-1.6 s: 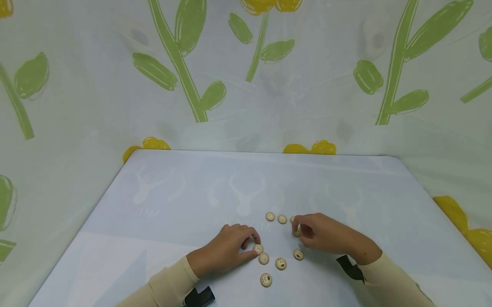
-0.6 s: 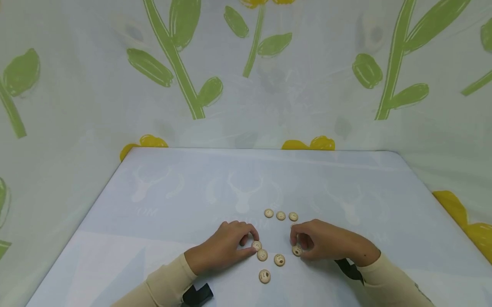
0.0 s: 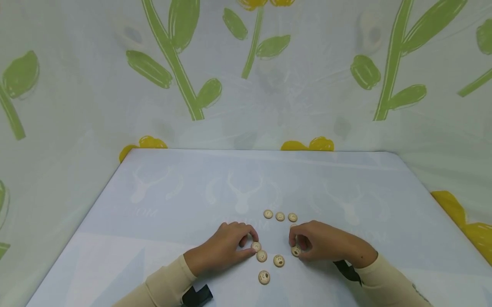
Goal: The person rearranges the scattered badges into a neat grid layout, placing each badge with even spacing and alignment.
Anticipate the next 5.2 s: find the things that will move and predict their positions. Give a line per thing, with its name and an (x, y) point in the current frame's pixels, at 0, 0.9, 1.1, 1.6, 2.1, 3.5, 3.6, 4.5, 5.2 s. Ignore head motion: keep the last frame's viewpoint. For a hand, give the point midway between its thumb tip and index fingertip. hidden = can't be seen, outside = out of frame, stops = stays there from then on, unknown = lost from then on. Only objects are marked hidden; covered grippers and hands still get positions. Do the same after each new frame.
round gold badge: (296, 252) (295, 252) (294, 250) (292, 247) (289, 241) (281, 229) stops
right hand: (295, 254) (294, 254) (293, 253) (291, 251) (288, 244) (280, 231) stops

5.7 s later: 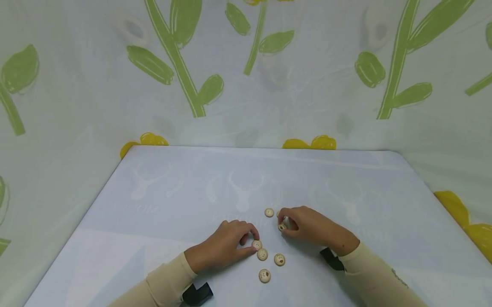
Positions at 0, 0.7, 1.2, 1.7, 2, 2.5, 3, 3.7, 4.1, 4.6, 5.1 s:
round gold badge: (280, 259) (280, 259) (280, 259) (279, 260) (279, 260) (279, 259) (278, 260) (277, 258) (277, 251) (275, 239) (273, 231)
right hand: (280, 231) (280, 243) (278, 254) (277, 262) (277, 262) (277, 262) (278, 262) (276, 260) (275, 254) (274, 243) (271, 234)

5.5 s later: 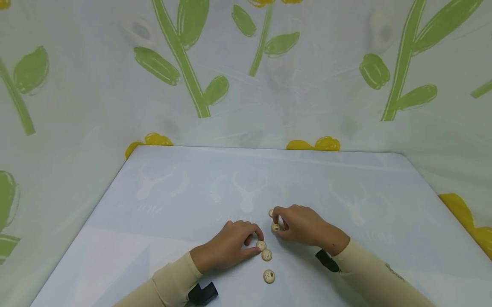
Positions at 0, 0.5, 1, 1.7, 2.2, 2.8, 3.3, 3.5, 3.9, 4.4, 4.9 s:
right hand: (274, 230) (272, 229) (271, 229) (271, 229) (271, 230) (272, 231) (273, 238) (273, 240) (272, 245) (269, 253) (267, 259)

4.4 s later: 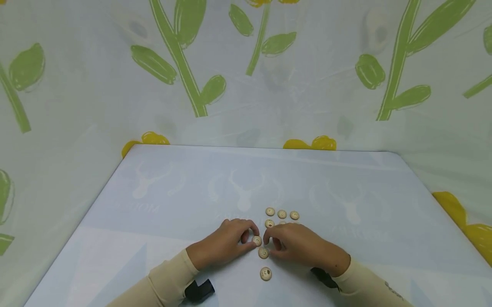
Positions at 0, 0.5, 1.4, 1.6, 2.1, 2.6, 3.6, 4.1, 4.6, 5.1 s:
round gold badge: (264, 253) (264, 253) (265, 254) (265, 254) (266, 255) (267, 253) (275, 245) (278, 241) (288, 240) (294, 239)
right hand: (267, 251) (264, 257) (263, 257) (263, 257) (264, 257) (266, 256) (273, 249) (277, 246) (286, 245) (293, 243)

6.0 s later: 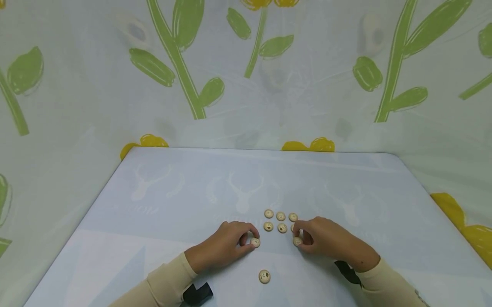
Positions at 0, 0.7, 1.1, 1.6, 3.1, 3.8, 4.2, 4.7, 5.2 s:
right hand: (295, 245) (295, 245) (295, 245) (295, 244) (277, 254) (266, 270) (263, 277) (264, 279) (263, 282)

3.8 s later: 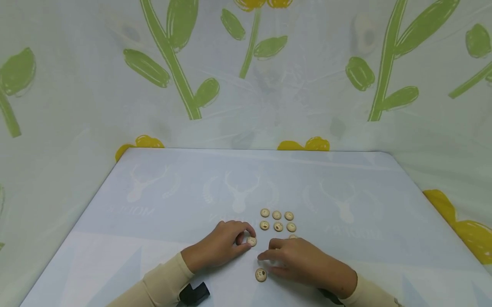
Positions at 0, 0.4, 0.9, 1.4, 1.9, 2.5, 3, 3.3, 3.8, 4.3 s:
round gold badge: (261, 275) (261, 275) (261, 275) (262, 277) (263, 277) (265, 277) (267, 270) (269, 264) (274, 255) (277, 245)
right hand: (262, 269) (260, 275) (260, 278) (259, 280) (261, 281) (264, 280) (266, 272) (269, 267) (271, 259) (275, 249)

